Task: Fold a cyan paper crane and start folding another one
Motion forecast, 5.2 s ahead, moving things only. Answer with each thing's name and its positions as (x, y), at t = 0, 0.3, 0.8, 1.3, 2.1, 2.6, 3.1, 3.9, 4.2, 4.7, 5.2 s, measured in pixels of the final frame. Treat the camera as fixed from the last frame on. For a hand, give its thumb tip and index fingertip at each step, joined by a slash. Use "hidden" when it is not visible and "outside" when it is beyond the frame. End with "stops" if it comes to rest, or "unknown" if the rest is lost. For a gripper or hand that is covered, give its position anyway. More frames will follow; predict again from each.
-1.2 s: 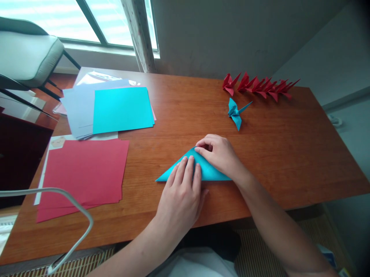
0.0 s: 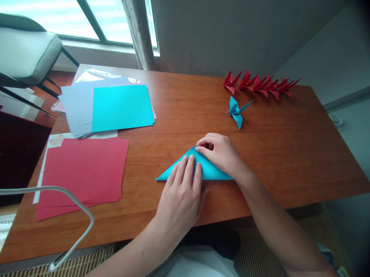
left hand: (204, 186)/(200, 165) (204, 186)/(200, 165) (204, 187)/(200, 165) (204, 186)/(200, 165) (203, 184)/(199, 165) (204, 185)/(199, 164) (203, 184)/(199, 164) (196, 177)/(198, 165) (190, 170)/(194, 168) (193, 173)/(196, 168) (195, 175)/(196, 167)
right hand: (197, 147)/(197, 149) (197, 147)/(196, 149) (198, 147)/(196, 150) (198, 147)/(197, 149) (197, 146)/(197, 149) (197, 146)/(196, 149) (197, 147)/(197, 148) (200, 158)/(200, 156) (198, 165)/(201, 157) (198, 174)/(199, 155) (213, 177)/(209, 158)

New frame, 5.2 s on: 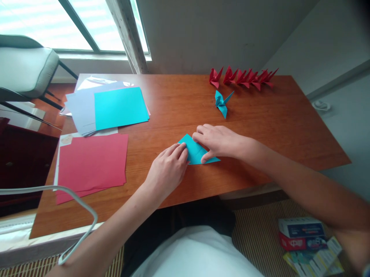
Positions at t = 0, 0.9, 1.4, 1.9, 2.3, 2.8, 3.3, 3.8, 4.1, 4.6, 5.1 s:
creased cyan origami paper: (191, 153) (191, 148) (187, 153) (186, 153) (185, 153) (187, 154) (184, 156) (182, 150) (183, 154) (184, 155) (185, 156)
left hand: (187, 160)/(188, 154) (188, 160)/(190, 155) (164, 162)/(186, 155) (142, 175)/(153, 150) (189, 185)/(187, 163) (189, 197)/(188, 166) (177, 176)/(174, 155) (178, 163)/(170, 146) (171, 161)/(163, 141) (178, 175)/(184, 158) (180, 184)/(183, 161)
right hand: (204, 161)/(199, 145) (195, 158)/(197, 161) (195, 158)/(197, 160) (196, 159)/(197, 161) (190, 178)/(185, 161) (210, 183)/(206, 164) (197, 154)/(196, 138) (184, 187)/(177, 177) (191, 167)/(183, 156) (193, 181)/(186, 157) (204, 172)/(189, 165)

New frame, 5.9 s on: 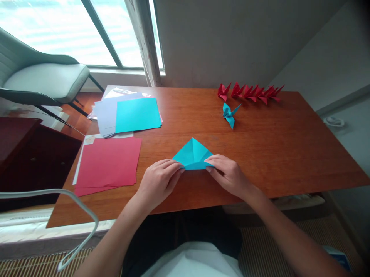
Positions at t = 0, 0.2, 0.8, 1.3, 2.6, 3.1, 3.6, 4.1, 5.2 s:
creased cyan origami paper: (193, 158) (193, 162) (191, 168) (188, 169) (193, 161) (189, 160) (193, 163) stops
left hand: (182, 170)/(184, 172) (182, 166)/(183, 159) (182, 186)/(191, 184) (178, 183)/(184, 181) (208, 191)/(201, 165) (208, 190)/(201, 167) unknown
right hand: (207, 169)/(202, 168) (206, 161)/(204, 156) (208, 184)/(198, 180) (199, 187)/(190, 176) (196, 149)/(190, 144) (192, 149)/(194, 147) (193, 149)/(192, 149) stops

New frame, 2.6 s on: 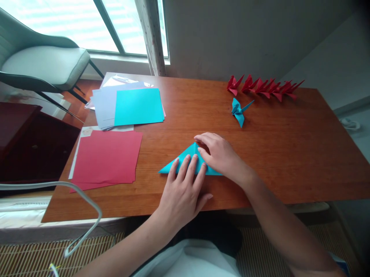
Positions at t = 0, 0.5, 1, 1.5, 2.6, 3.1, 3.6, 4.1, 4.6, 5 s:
right hand: (201, 147)/(194, 142) (196, 148)/(198, 145) (197, 147)/(196, 148) (196, 146)/(196, 149) (195, 146)/(196, 149) (195, 146)/(197, 148) stops

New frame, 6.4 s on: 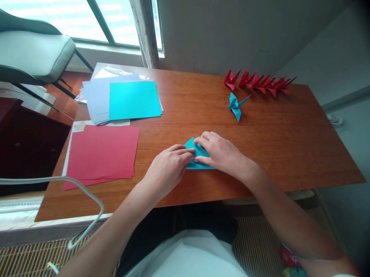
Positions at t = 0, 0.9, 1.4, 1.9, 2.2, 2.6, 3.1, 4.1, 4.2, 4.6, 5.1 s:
creased cyan origami paper: (195, 156) (197, 158) (196, 153) (192, 157) (192, 157) (193, 157) (193, 156) (198, 164) (200, 171) (201, 183) (197, 175)
left hand: (190, 159)/(194, 162) (189, 163)/(194, 163) (195, 165)/(196, 164) (154, 170)/(170, 154) (191, 191)/(193, 169) (198, 205)/(196, 170) (200, 203)/(197, 170) (181, 178)/(190, 171) (185, 180)/(194, 176) (190, 181)/(196, 181) (188, 188)/(200, 187)
right hand: (196, 158)/(197, 148) (225, 168)/(225, 155) (203, 161)/(203, 164) (205, 163)/(204, 165) (203, 167)/(198, 163) (196, 200)/(197, 172) (219, 178)/(219, 160) (217, 165)/(213, 154) (218, 166)/(212, 154) (217, 175)/(207, 168) (216, 181)/(206, 186)

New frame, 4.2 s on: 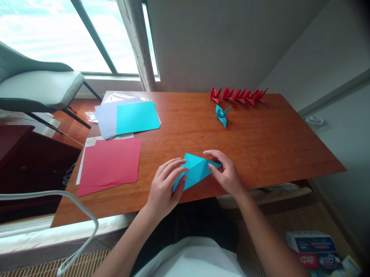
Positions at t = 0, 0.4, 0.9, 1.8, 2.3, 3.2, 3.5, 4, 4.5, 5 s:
creased cyan origami paper: (195, 169) (197, 179) (192, 172) (187, 157) (186, 159) (187, 158) (189, 157) (190, 162) (193, 152) (191, 153)
left hand: (183, 177)/(190, 173) (187, 178)/(192, 178) (185, 182)/(195, 182) (190, 177)/(186, 155) (183, 177)/(172, 154) (181, 180)/(178, 162) (178, 181)/(179, 165) (178, 178)/(176, 160) (168, 172)/(166, 156) (160, 172)/(162, 158)
right hand: (210, 164)/(204, 155) (210, 171)/(201, 166) (209, 176)/(200, 181) (192, 169)/(189, 151) (192, 169)/(196, 148) (197, 167)/(200, 151) (203, 164)/(208, 146) (208, 161)/(209, 153) (209, 172)/(200, 171) (192, 184)/(189, 162)

